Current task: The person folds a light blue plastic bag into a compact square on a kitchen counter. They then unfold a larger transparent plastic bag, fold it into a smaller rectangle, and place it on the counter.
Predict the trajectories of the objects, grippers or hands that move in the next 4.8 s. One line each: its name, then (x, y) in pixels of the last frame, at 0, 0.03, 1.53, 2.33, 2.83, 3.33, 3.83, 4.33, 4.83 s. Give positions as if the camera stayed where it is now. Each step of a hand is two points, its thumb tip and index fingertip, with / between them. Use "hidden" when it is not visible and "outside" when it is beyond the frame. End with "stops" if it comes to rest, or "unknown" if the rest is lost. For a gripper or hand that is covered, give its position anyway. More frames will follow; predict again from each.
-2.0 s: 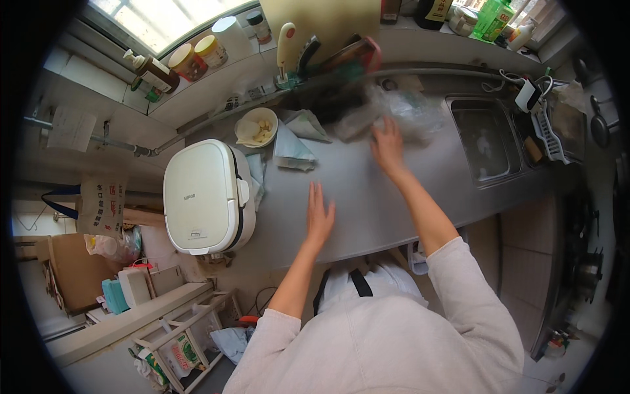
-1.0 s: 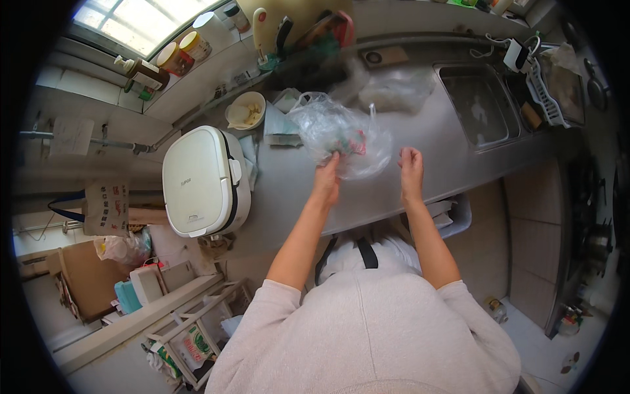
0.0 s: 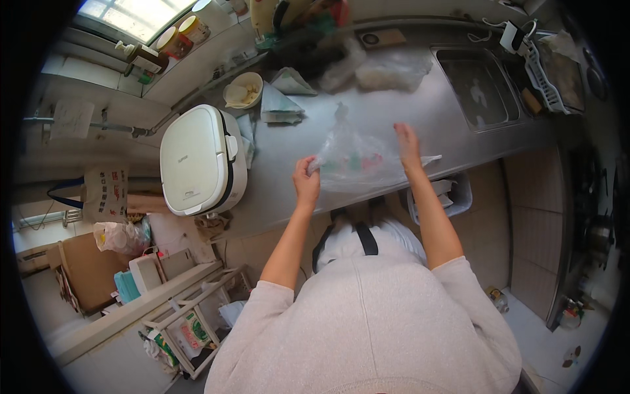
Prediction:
transparent plastic bag with green and red print: (359, 160) (359, 160) (360, 157) (364, 142) (348, 149) (355, 149) (365, 160) (348, 158) (350, 148)
left hand: (320, 164)/(318, 159) (322, 165)/(320, 159) (299, 151)/(300, 151) (297, 123)/(282, 120) (311, 161)/(306, 158) (352, 153)/(341, 141) (335, 148)/(329, 144) (307, 147)/(301, 143) (305, 147)/(295, 140)
right hand: (398, 124)/(401, 125) (386, 120)/(388, 122) (418, 111)/(420, 110) (416, 112)/(425, 109) (354, 141)/(358, 149) (358, 133)/(369, 149) (351, 135)/(368, 148) (396, 192)/(395, 159) (413, 158)/(407, 154)

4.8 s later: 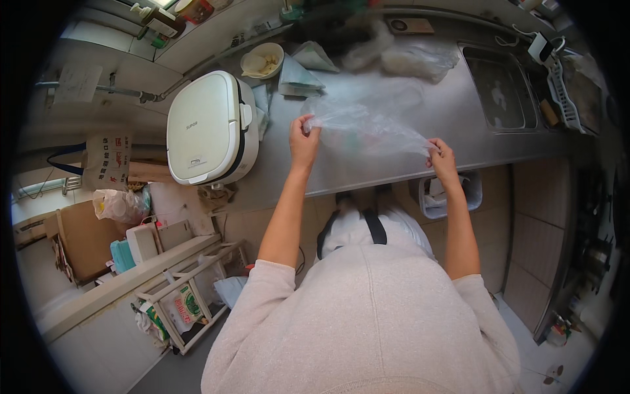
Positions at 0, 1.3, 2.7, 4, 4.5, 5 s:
transparent plastic bag with green and red print: (366, 130) (376, 149) (377, 141) (383, 143) stops
left hand: (320, 124)/(310, 116) (322, 174)/(320, 157) (319, 152)/(307, 130) (331, 115)/(322, 110) (336, 122)/(326, 110) (334, 109)/(326, 111)
right hand: (429, 149)/(423, 144) (345, 113)/(348, 106) (430, 121)/(432, 104) (446, 112)/(439, 121) (440, 99)/(436, 101) (429, 115)/(426, 120)

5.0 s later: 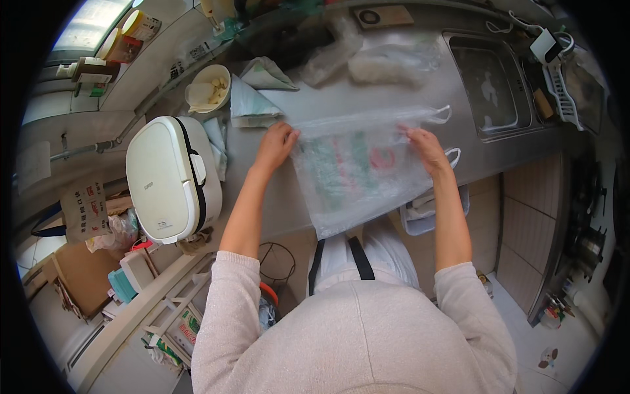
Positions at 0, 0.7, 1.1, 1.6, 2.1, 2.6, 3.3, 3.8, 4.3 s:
transparent plastic bag with green and red print: (358, 165) (363, 165) (359, 160) (355, 163) (353, 144) (358, 147) (356, 152) (352, 157) (362, 158)
left hand: (298, 133)/(289, 135) (299, 139)/(289, 141) (296, 128)/(289, 133) (303, 154)/(287, 133) (331, 203)/(324, 174) (311, 199)/(335, 181) (321, 212)/(337, 195) (312, 175)/(310, 157) (305, 126)/(306, 111)
right hand: (409, 129)/(406, 134) (444, 97)/(442, 93) (432, 124)/(434, 124) (430, 184)/(435, 171) (452, 160)/(452, 156) (461, 172)/(461, 166) (381, 160)/(387, 143) (379, 123)/(380, 105) (392, 109)/(390, 101)

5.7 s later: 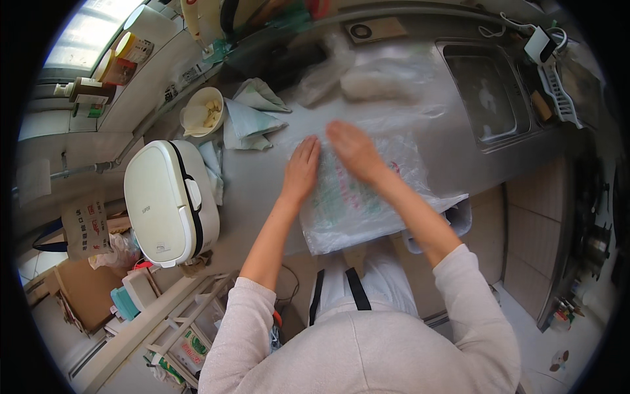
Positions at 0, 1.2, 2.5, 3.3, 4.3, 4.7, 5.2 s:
left hand: (316, 159)/(319, 142) (334, 190)/(318, 161) (337, 225)/(326, 200) (331, 198)/(333, 174) (328, 177)/(316, 154) (326, 171)/(312, 149) (325, 171)/(311, 149)
right hand: (338, 147)/(329, 132) (358, 164)/(363, 139) (428, 183)/(445, 165) (442, 94)/(444, 93) (342, 136)/(346, 124) (367, 129)/(378, 131) (408, 113)/(412, 102)

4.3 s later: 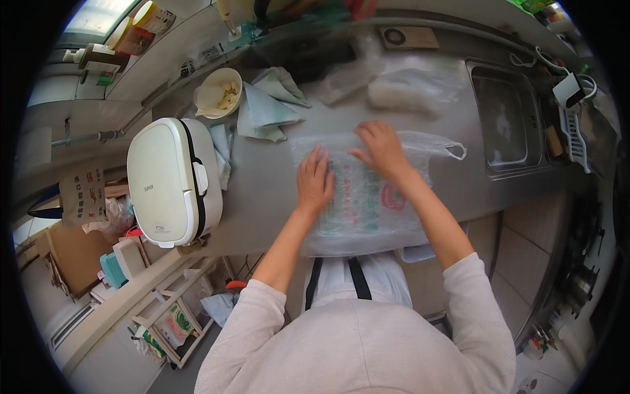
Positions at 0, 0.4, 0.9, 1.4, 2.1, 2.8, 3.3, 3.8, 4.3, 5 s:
transparent plastic bag with green and red print: (362, 194) (363, 195) (366, 195) (363, 193) (360, 189) (359, 182) (358, 181) (357, 182) (360, 172) (361, 165)
right hand: (358, 141)/(364, 129) (382, 136)/(393, 139) (426, 129)/(433, 118) (386, 151)/(400, 127) (358, 165)/(371, 138) (371, 206)/(386, 186) (406, 214)/(421, 195) (393, 231)/(387, 217) (436, 198)/(436, 193) (423, 179)/(425, 181)

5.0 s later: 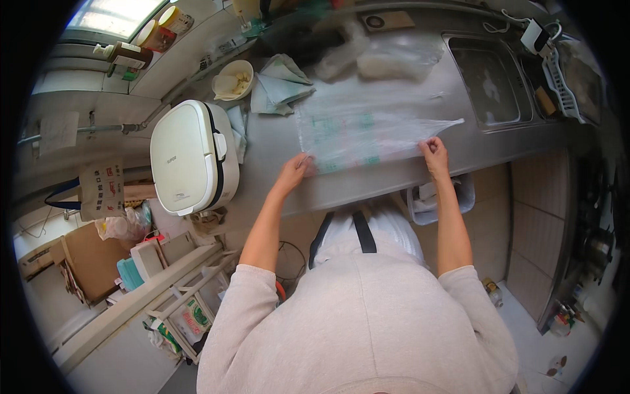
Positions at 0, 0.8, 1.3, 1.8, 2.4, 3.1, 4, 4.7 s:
left hand: (308, 160)/(312, 161) (308, 151)/(303, 150) (331, 164)/(324, 144) stops
right hand: (420, 141)/(422, 143) (423, 145)/(427, 148) (421, 147)/(427, 149) (430, 144)/(436, 141) (324, 161)/(326, 136) (394, 148)/(410, 129) (409, 164)/(407, 159) (425, 160)/(422, 159)

